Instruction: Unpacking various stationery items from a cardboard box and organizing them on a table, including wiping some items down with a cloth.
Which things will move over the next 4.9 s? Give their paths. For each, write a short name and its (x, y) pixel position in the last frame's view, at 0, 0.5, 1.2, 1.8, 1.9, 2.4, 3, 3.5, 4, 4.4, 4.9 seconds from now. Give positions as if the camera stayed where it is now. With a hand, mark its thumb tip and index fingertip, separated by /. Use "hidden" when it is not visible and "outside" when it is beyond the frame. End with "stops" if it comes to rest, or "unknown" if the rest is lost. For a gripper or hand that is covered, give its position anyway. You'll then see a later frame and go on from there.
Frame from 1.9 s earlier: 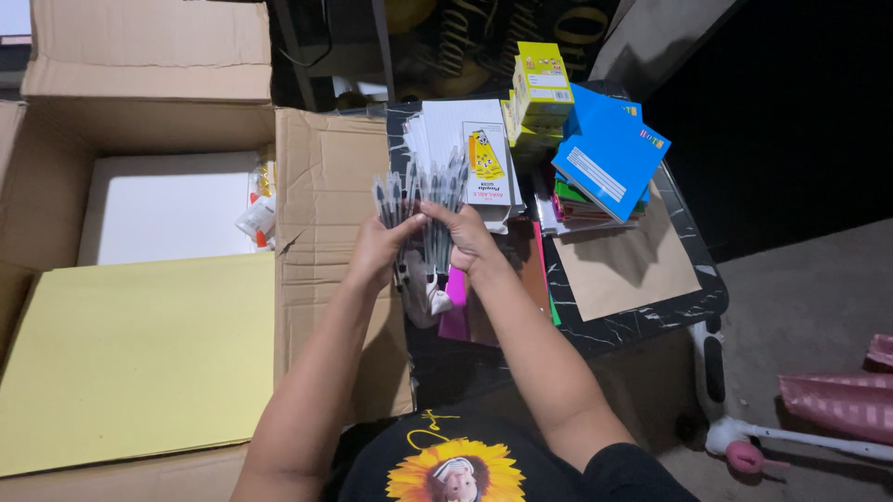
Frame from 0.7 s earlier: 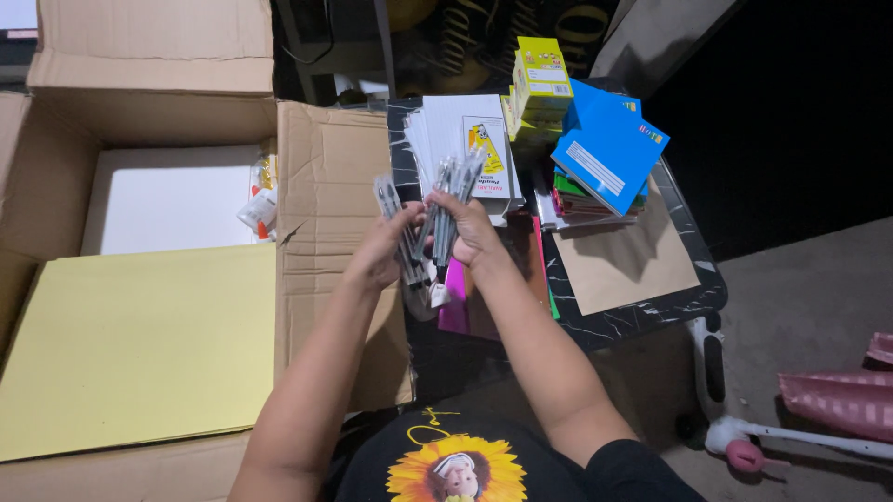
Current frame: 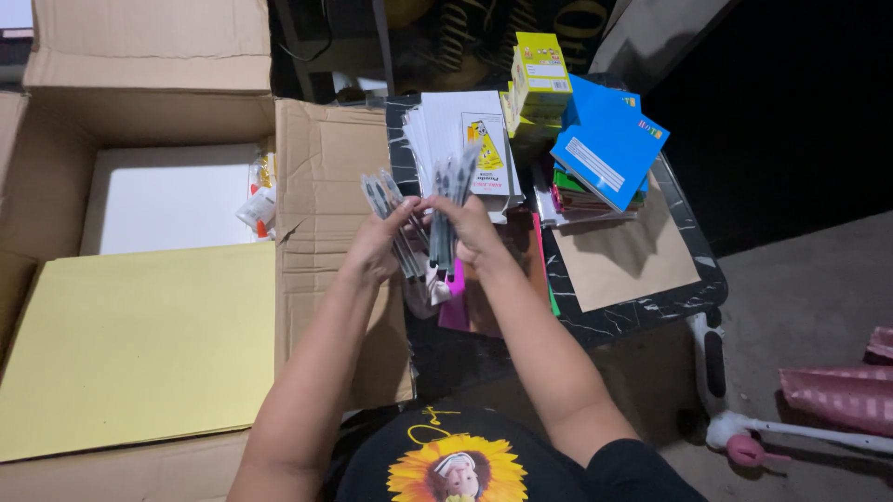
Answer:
bundle of clear ballpoint pens: (435, 213) (420, 217) (424, 223) (436, 219) (434, 219) (468, 222) (544, 199) (584, 164) (565, 115) (533, 121) (536, 113)
white Panda pen box: (487, 156) (487, 156) (487, 156) (487, 156) (487, 156) (487, 156) (487, 158) (492, 163) (495, 194) stops
left hand: (409, 202)/(417, 203) (407, 197)/(415, 185) (408, 197)/(420, 194) (389, 182)/(430, 181) (407, 180)/(449, 178) (458, 178)/(458, 176) (459, 222)/(461, 215) (478, 204)/(484, 198) (472, 188)/(477, 171) (475, 176)/(475, 159) (486, 171)/(479, 158)
right hand: (429, 200)/(424, 200) (412, 217)/(406, 187) (419, 217)/(411, 199) (433, 209)/(423, 198) (426, 212)/(419, 203) (461, 216)/(454, 199) (537, 181)/(540, 180) (579, 139)/(602, 134) (525, 120)/(528, 113) (494, 148)/(499, 129) (507, 135)/(509, 130)

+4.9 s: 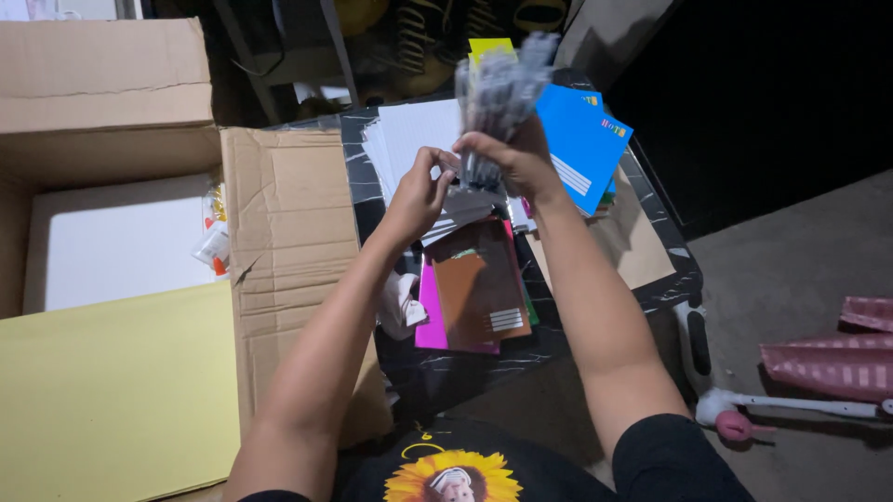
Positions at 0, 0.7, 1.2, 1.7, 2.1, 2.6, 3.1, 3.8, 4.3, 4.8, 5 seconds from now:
bundle of clear ballpoint pens: (495, 112) (475, 98) (477, 108) (475, 118) (472, 122) (473, 129) (480, 131) (481, 142) (479, 148) (434, 197) (441, 212)
white Panda pen box: (467, 198) (471, 176) (470, 174) (470, 176) (470, 177) (468, 179) (471, 180) (470, 181) (461, 186) (447, 187) (448, 191)
left hand: (453, 173)/(445, 161) (470, 168)/(464, 141) (463, 162)/(468, 132) (467, 158)/(470, 131) (462, 162)/(463, 126) (465, 151)/(465, 137) (469, 158)/(451, 134) (483, 141)/(464, 133) (465, 150)/(456, 147) (440, 177)/(435, 169) (442, 185)/(436, 176)
right hand: (469, 136)/(471, 130) (453, 123)/(454, 114) (459, 147)/(465, 127) (463, 150)/(466, 131) (461, 154)/(466, 131) (459, 160)/(457, 133) (464, 155)/(465, 136) (472, 147)/(464, 132) (464, 170)/(468, 143) (464, 213)/(453, 191) (471, 217)/(455, 203)

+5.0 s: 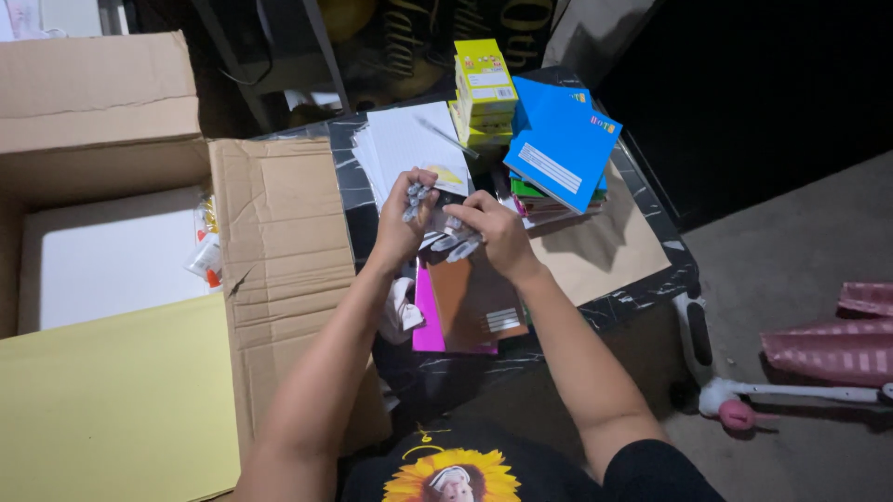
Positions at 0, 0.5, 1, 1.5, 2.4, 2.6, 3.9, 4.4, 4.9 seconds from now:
bundle of clear ballpoint pens: (435, 220) (411, 196) (403, 196) (478, 128) (408, 171) (406, 172) (420, 209) (424, 208) (431, 212)
white Panda pen box: (441, 199) (443, 200) (436, 199) (443, 195) (445, 196) (444, 199) (421, 217) (425, 218) (432, 221)
left hand: (436, 193)/(430, 185) (430, 189)/(423, 183) (425, 181)/(415, 174) (426, 162)/(415, 162) (431, 163)/(422, 162) (429, 165)/(422, 160) (393, 207)/(406, 186) (418, 217)/(412, 193) (407, 201)/(412, 181)
right hand: (464, 224)/(448, 212) (462, 140)/(468, 141) (448, 155)/(449, 153) (447, 129)/(450, 127) (446, 173)/(434, 147) (450, 175)/(441, 163) (447, 220)/(431, 193) (451, 220)/(443, 203) (428, 193)/(426, 176)

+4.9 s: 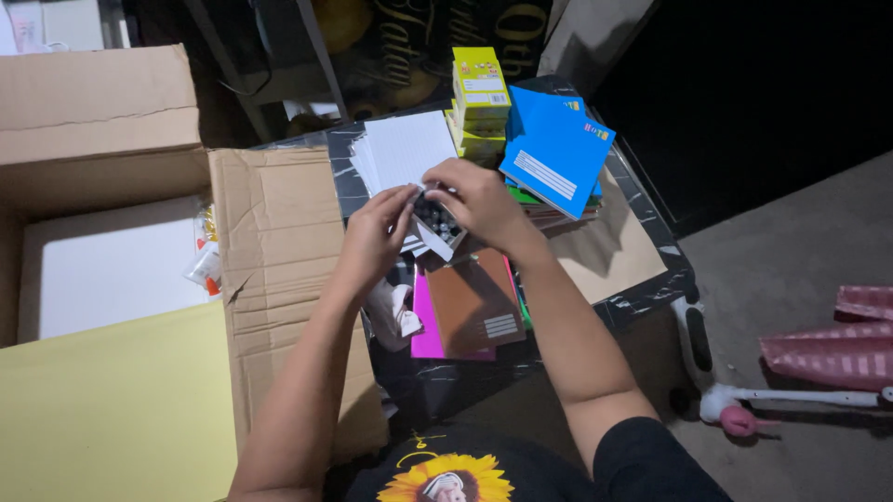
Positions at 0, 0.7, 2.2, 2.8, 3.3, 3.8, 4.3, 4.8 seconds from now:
white Panda pen box: (435, 224) (439, 226) (452, 171) (456, 161) (458, 163) (490, 156) (492, 165) (470, 180)
left hand: (410, 206)/(414, 186) (415, 202)/(419, 181) (435, 155)/(437, 142) (432, 139)/(436, 135) (434, 149)/(436, 140) (427, 239)/(396, 203) (428, 248)/(401, 207) (379, 226)/(374, 202)
right hand: (431, 197)/(429, 180) (438, 201)/(441, 189) (470, 139)/(459, 140) (470, 131)/(462, 136) (460, 171)/(461, 135) (493, 145)/(506, 117) (494, 163)/(506, 152) (452, 193)/(464, 179)

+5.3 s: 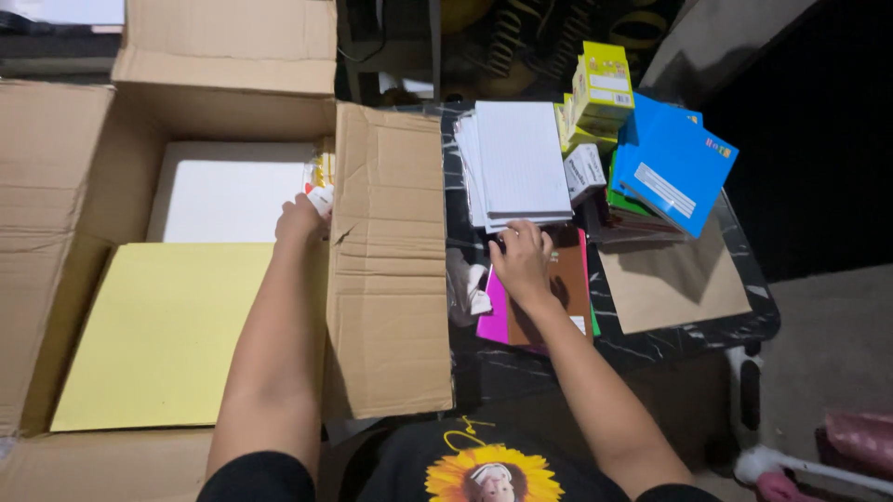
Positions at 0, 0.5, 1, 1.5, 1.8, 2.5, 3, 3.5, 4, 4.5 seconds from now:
white wiping cloth: (467, 289) (472, 276) (462, 245) (275, 196) (250, 204) (292, 196) (349, 193) (375, 201) (447, 207) (486, 201)
pair of orange-capped glue bottles: (320, 201) (315, 194) (306, 186) (263, 201) (204, 203) (263, 205) (320, 207) (379, 214) (439, 192) (478, 186)
left hand: (332, 216)/(303, 202) (319, 199)/(301, 199) (312, 206)/(300, 185) (290, 222)/(267, 200) (232, 216)/(230, 195) (280, 230)/(292, 214) (346, 234)/(355, 224) (390, 245)/(386, 221) (431, 239)/(426, 199) (474, 216)/(472, 185)
right hand: (492, 244)/(502, 235) (467, 266)/(474, 249) (473, 235)/(479, 224) (283, 191)/(284, 168) (238, 215)/(254, 177) (282, 180)/(283, 157) (342, 189)/(354, 167) (382, 197)/(394, 167) (453, 196)/(468, 176) (482, 216)/(496, 194)

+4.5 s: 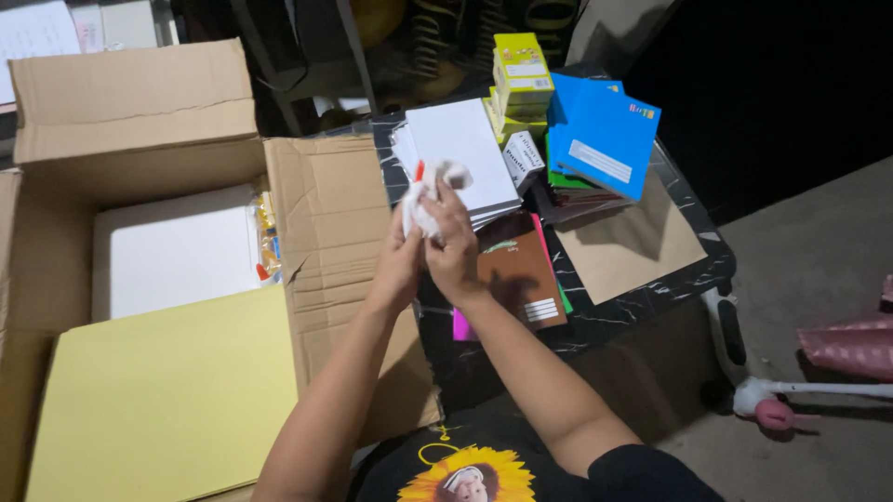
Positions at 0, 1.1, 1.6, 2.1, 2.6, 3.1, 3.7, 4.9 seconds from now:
white wiping cloth: (426, 206) (534, 194) (519, 188) (391, 205) (220, 247) (237, 223) (346, 201) (457, 183)
pair of orange-capped glue bottles: (419, 192) (454, 145) (475, 142) stops
pair of orange-capped glue bottles: (266, 271) (266, 271) (266, 271) hidden hidden hidden (312, 180) (443, 203)
left hand: (422, 223)/(415, 192) (466, 154)/(442, 141) (490, 162)/(467, 141) (250, 220)/(230, 202) (277, 274)/(271, 270) (272, 245)/(278, 237) (312, 181)/(301, 159) (433, 204)/(433, 194)
right hand: (426, 221)/(434, 197) (548, 182)/(547, 179) (528, 174)/(527, 170) (394, 187)/(391, 181) (218, 246)/(206, 225) (236, 219)/(229, 201) (329, 176)/(330, 166) (467, 174)/(465, 168)

